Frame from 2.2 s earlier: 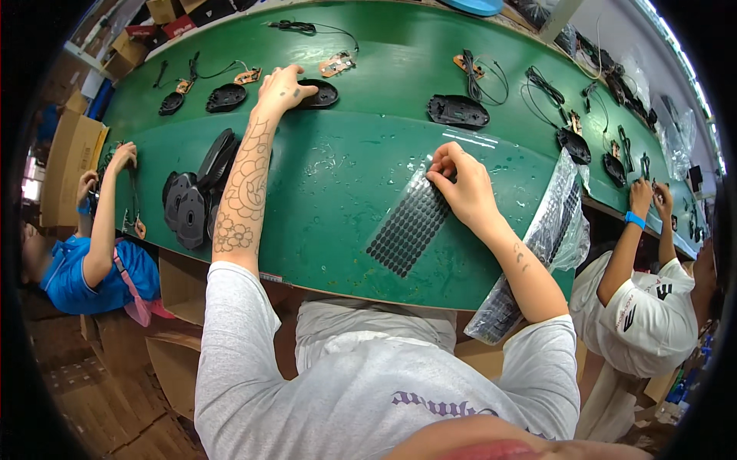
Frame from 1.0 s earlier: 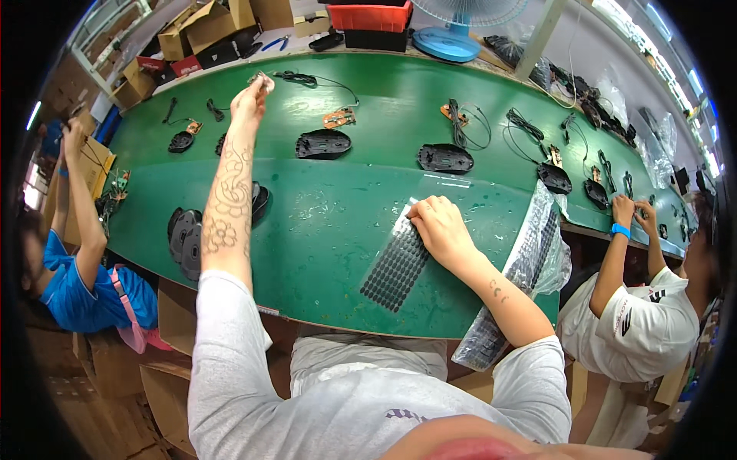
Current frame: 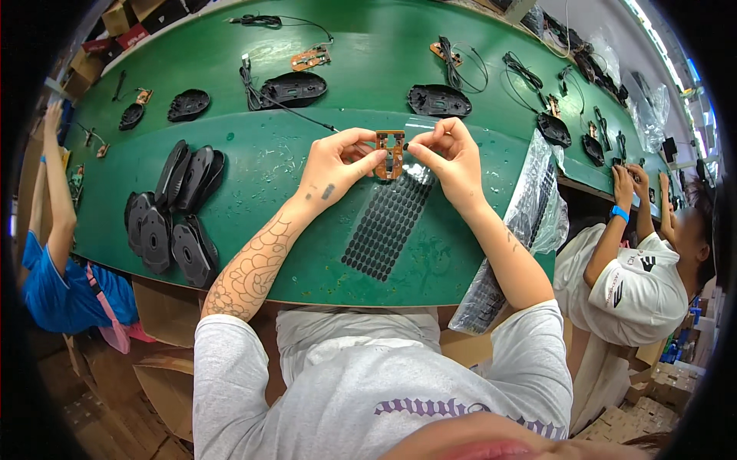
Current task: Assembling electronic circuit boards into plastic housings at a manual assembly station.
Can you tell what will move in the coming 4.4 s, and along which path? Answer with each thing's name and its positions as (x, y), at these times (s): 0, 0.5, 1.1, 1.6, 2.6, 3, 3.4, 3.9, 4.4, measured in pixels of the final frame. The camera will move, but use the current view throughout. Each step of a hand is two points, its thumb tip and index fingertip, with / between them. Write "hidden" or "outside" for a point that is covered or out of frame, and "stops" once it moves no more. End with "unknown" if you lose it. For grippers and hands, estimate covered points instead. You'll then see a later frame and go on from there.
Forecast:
orange circuit board with cable: (389, 155) (392, 156) (402, 147) (417, 129) (399, 152) (398, 153) (391, 154) (305, 91) (255, 61)
left hand: (380, 157)/(381, 145) (384, 162)/(384, 147) (389, 159)/(392, 144) (384, 171)/(383, 167) (377, 154)/(379, 146) (377, 156)/(381, 148) (379, 154)/(382, 142) outside (254, 50)/(260, 49)
right hand: (416, 151)/(436, 141) (416, 152)/(440, 147) (420, 141)/(418, 129) (436, 130)/(428, 122) (416, 148)/(410, 140) (415, 150)/(410, 144) (416, 153)/(412, 144) (409, 146)/(404, 125) (407, 155)/(398, 138)

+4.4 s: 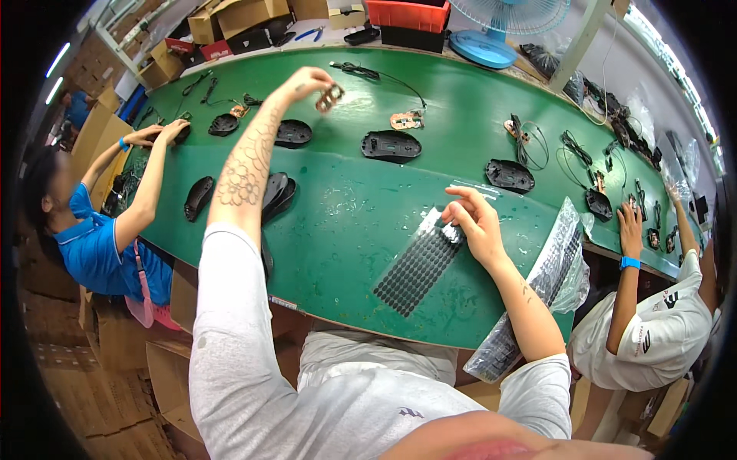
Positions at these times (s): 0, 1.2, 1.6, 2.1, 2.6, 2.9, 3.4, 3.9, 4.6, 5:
clear sheet of black adhesive dots: (419, 262) (419, 262) (426, 270) (444, 258) (440, 263) (448, 262) (448, 257) (453, 250) stops
left hand: (329, 86)/(333, 86) (363, 85)/(365, 84) (439, 260)/(451, 221) (463, 227)/(464, 190) (456, 196)/(456, 169) (455, 211)/(458, 182) (463, 211)/(467, 184) (467, 194)/(469, 169) (464, 199)/(469, 170) (461, 211)/(471, 176)
right hand: (453, 210)/(448, 194) (463, 202)/(458, 191) (476, 200)/(472, 190) (473, 197)/(474, 173) (467, 204)/(469, 181) (470, 200)/(475, 176) (482, 194)/(485, 173) (481, 194)/(484, 172) (486, 191)/(485, 173) (484, 197)/(483, 181)

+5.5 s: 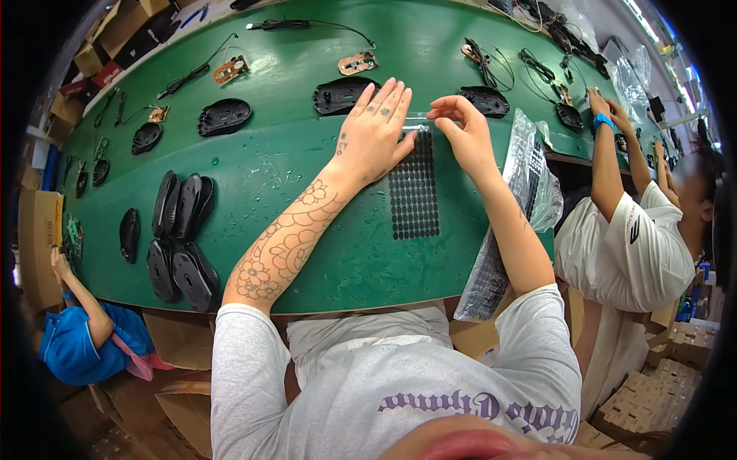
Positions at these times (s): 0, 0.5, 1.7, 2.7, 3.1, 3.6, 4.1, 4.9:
orange circuit board with cable: (158, 114) (158, 114) (158, 114) (194, 100) (208, 96) (198, 60) (351, 115) (379, 142)
left hand: (417, 144)/(409, 102) (420, 154)/(409, 112) (423, 155)/(410, 112) (172, 110)/(172, 105) (207, 97)/(208, 92) (214, 69)/(214, 68) (340, 120)/(343, 111) (370, 147)/(374, 138)
right hand: (438, 124)/(433, 111) (429, 134)/(427, 118) (426, 131)/(426, 117) (417, 125)/(417, 113) (419, 118)/(421, 108) (418, 122)/(423, 111) (413, 127)/(427, 115) (403, 140)/(421, 121)

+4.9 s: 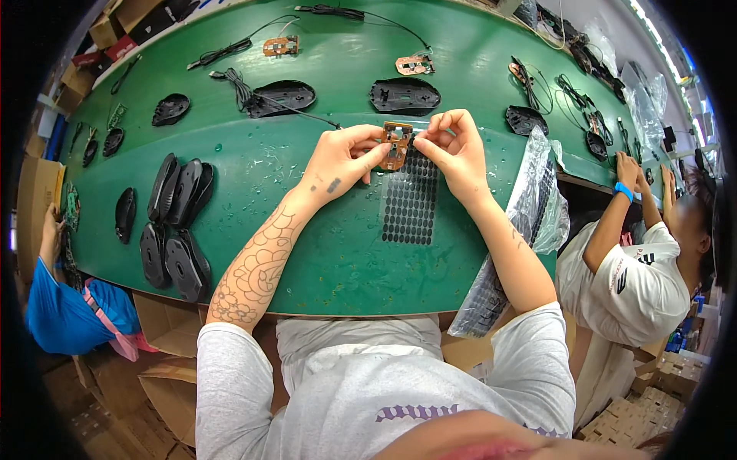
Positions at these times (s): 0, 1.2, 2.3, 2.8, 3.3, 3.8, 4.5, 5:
orange circuit board with cable: (396, 146) (418, 122) hidden (454, 105) (455, 105) (455, 105) (435, 122) (438, 123)
left hand: (385, 151)/(390, 142) (387, 139)/(394, 122) (436, 142)/(431, 136) (434, 141)/(431, 136) (434, 144)/(433, 139) (437, 145)/(435, 138) (412, 115)/(414, 107) (412, 121)/(416, 110)
right hand: (420, 148)/(440, 130) (440, 129)/(460, 124) unknown

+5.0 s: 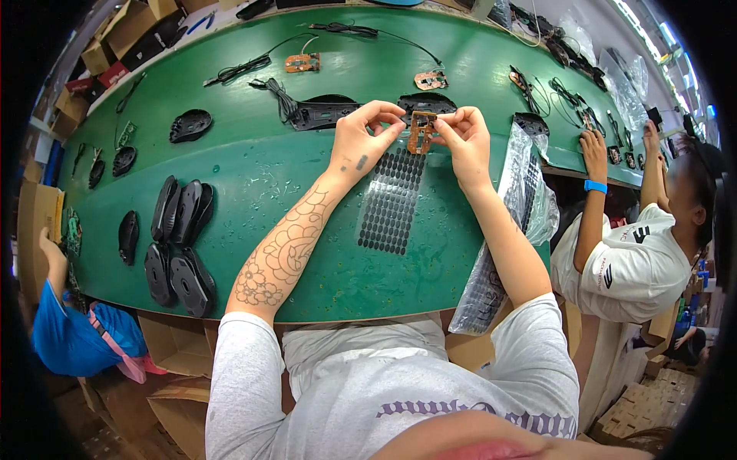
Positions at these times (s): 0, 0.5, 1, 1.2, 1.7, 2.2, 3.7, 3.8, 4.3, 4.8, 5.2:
orange circuit board with cable: (421, 132) (417, 135) (410, 134) (409, 110) (295, 92) (207, 93) (195, 55) (213, 83) (222, 90) stops
orange circuit board with cable: (126, 135) (126, 135) (126, 135) (126, 135) (126, 135) (126, 135) (126, 135) (126, 135) (144, 134) (157, 135) (165, 135)
left hand: (398, 132)/(401, 121) (399, 133)/(398, 124) (397, 131)/(394, 123) (387, 104)/(382, 98) outside (204, 84)/(206, 81) (199, 74)/(203, 67) (204, 86)/(210, 82) (145, 102)/(142, 99) (159, 124)/(157, 114) (165, 130)/(168, 113)
right hand: (439, 125)/(453, 122) (434, 128)/(450, 125) (431, 129)/(446, 123) (438, 122)/(448, 116) (427, 124)/(427, 119) (419, 125)/(419, 121) stops

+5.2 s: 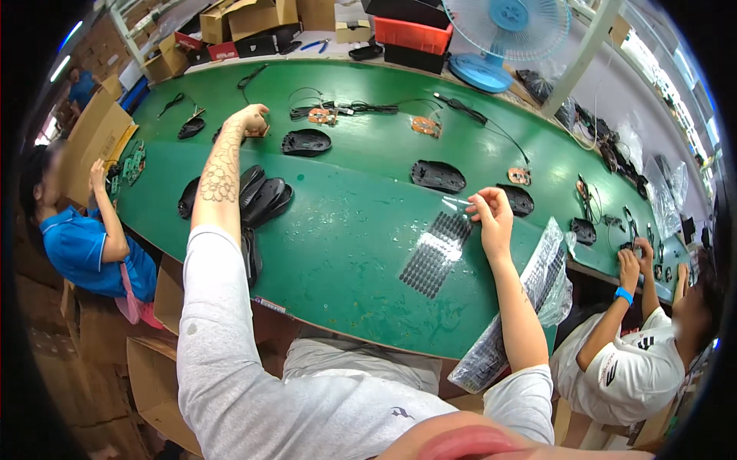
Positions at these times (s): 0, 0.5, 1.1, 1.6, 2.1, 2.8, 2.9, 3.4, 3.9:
orange circuit board with cable: (258, 130) (250, 97) (376, 112) (436, 187) (437, 202) (441, 209) (440, 209) (442, 207) (436, 195)
left hand: (251, 126)/(258, 113) (251, 102)/(246, 97) (367, 111)/(367, 108) (427, 191)/(430, 183) (428, 205)/(432, 194) (431, 214)/(438, 199) (431, 216)/(438, 200) (430, 214)/(440, 199) (442, 213)/(453, 194)
right hand: (474, 199)/(476, 194) (456, 217)/(459, 209) (455, 217)/(459, 209) (456, 220)/(460, 209) (452, 221)/(463, 209) (456, 215)/(476, 206) (456, 216)/(476, 206) (457, 213)/(477, 207) (475, 204)/(485, 205)

